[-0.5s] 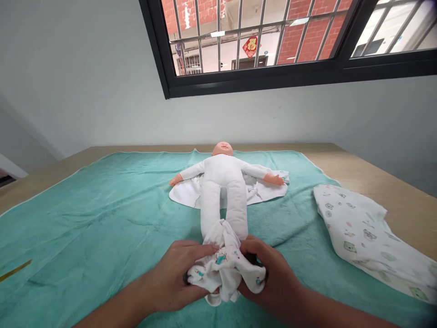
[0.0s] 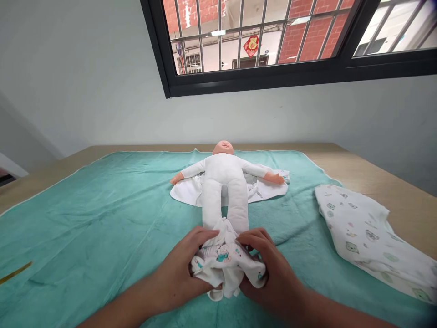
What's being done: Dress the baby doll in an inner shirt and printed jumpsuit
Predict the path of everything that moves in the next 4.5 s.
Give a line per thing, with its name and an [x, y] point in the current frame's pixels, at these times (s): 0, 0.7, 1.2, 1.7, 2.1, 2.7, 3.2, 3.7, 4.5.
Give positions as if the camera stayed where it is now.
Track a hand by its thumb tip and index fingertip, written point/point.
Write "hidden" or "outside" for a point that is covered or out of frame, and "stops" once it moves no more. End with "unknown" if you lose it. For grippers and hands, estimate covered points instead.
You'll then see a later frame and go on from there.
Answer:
white baby pants with teal print: [227, 261] [231, 283] [236, 298] [229, 283] [229, 296] [236, 319] outside [229, 255] [230, 151]
left hand: [218, 283]/[221, 235] [221, 288]/[220, 297] [217, 288]/[225, 296] [210, 282]/[206, 278] [206, 299]/[199, 296] [212, 322]/[198, 302] unknown
right hand: [240, 268]/[238, 244] [241, 296]/[233, 296] [245, 297]/[234, 281] [251, 278]/[253, 287] [252, 297]/[272, 300] [277, 316]/[266, 305] [275, 228]/[292, 241] unknown

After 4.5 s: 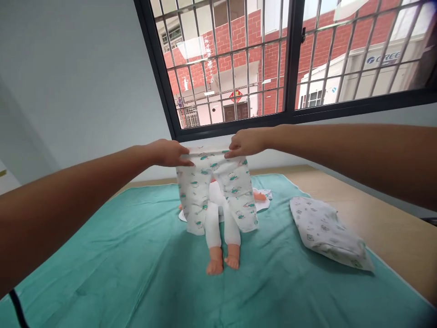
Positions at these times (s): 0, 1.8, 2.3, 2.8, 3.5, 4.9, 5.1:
white baby pants with teal print: [216, 178] [225, 184] [226, 193] [224, 188] [250, 205] [217, 227] [211, 236]
left hand: [194, 162]/[185, 157] [217, 144]/[212, 157] [214, 142]/[217, 142] [210, 131]/[213, 139] [249, 242]/[248, 219] [203, 239]/[200, 237] [198, 233]/[205, 236]
right hand: [225, 156]/[240, 151] [220, 141]/[232, 140] [211, 143]/[222, 142] [215, 149]/[219, 146] [218, 135]/[222, 139] [216, 191]/[214, 188] [213, 239]/[205, 237]

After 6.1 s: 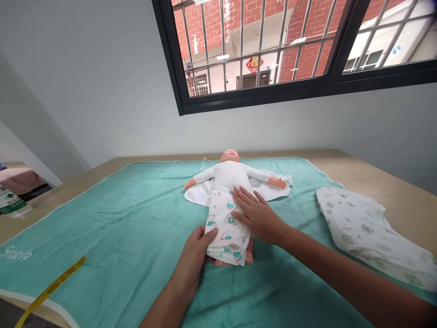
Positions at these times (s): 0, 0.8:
white baby pants with teal print: [227, 228] [131, 230]
left hand: [219, 228]/[221, 229] [102, 222]/[97, 224]
right hand: [234, 213]/[230, 195] [257, 232]/[250, 222]

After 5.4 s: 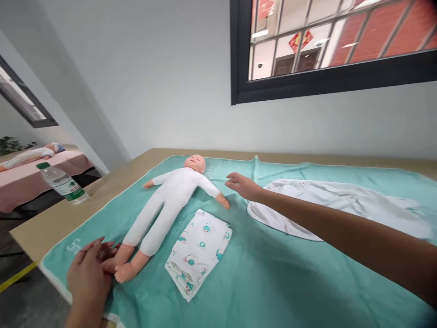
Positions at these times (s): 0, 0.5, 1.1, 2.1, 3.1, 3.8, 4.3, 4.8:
long-sleeved baby shirt with teal print: [335, 208] [335, 208] [347, 221] [357, 233] [378, 236] [366, 231] [357, 228] [365, 236]
right hand: [228, 183]/[228, 179] [427, 249]/[413, 236] outside/[436, 224] outside [436, 279]/[404, 255] [435, 288]/[409, 273] outside outside

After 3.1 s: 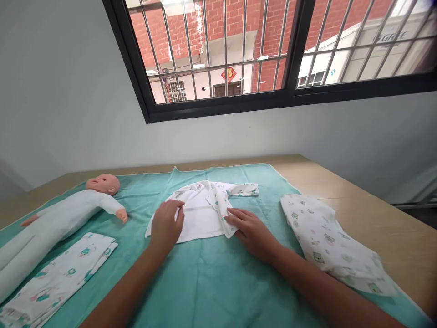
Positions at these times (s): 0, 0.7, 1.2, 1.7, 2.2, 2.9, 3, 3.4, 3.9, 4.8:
long-sleeved baby shirt with teal print: [203, 210] [212, 209] [198, 208] [200, 212] [194, 213] [191, 212] [195, 214] [196, 212] [202, 210] [206, 208]
left hand: [183, 207]/[185, 204] [206, 183]/[206, 180] [225, 212]/[223, 200] [165, 207]/[163, 206] [161, 208]/[161, 213] [178, 216]/[179, 203] [183, 218]/[180, 203] [181, 212]/[181, 212] [177, 208]/[179, 205] [174, 210]/[173, 204]
right hand: [236, 228]/[224, 218] [229, 234]/[223, 230] [237, 228]/[235, 234] [230, 231]/[241, 241] [229, 229]/[233, 238] [201, 207]/[203, 204] [191, 203]/[196, 202] [190, 201]/[194, 208] [194, 210]/[192, 205] [191, 211]/[194, 215]

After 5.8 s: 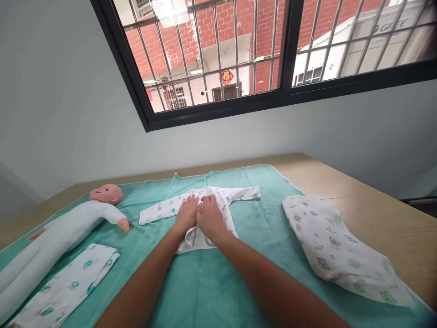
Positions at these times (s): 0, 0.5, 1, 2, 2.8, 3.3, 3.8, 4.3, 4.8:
left hand: [203, 204]/[204, 197] [204, 245]/[197, 220] [205, 247]/[210, 232] [221, 239]/[229, 235] [158, 215]/[153, 211] [153, 216]/[151, 212] [151, 213]/[148, 209] [153, 213]/[155, 213] [152, 202]/[153, 202]
right hand: [202, 209]/[199, 205] [209, 207]/[209, 212] [203, 215]/[199, 214] [259, 184]/[260, 182] [256, 189]/[261, 190] [261, 183]/[262, 184] unknown

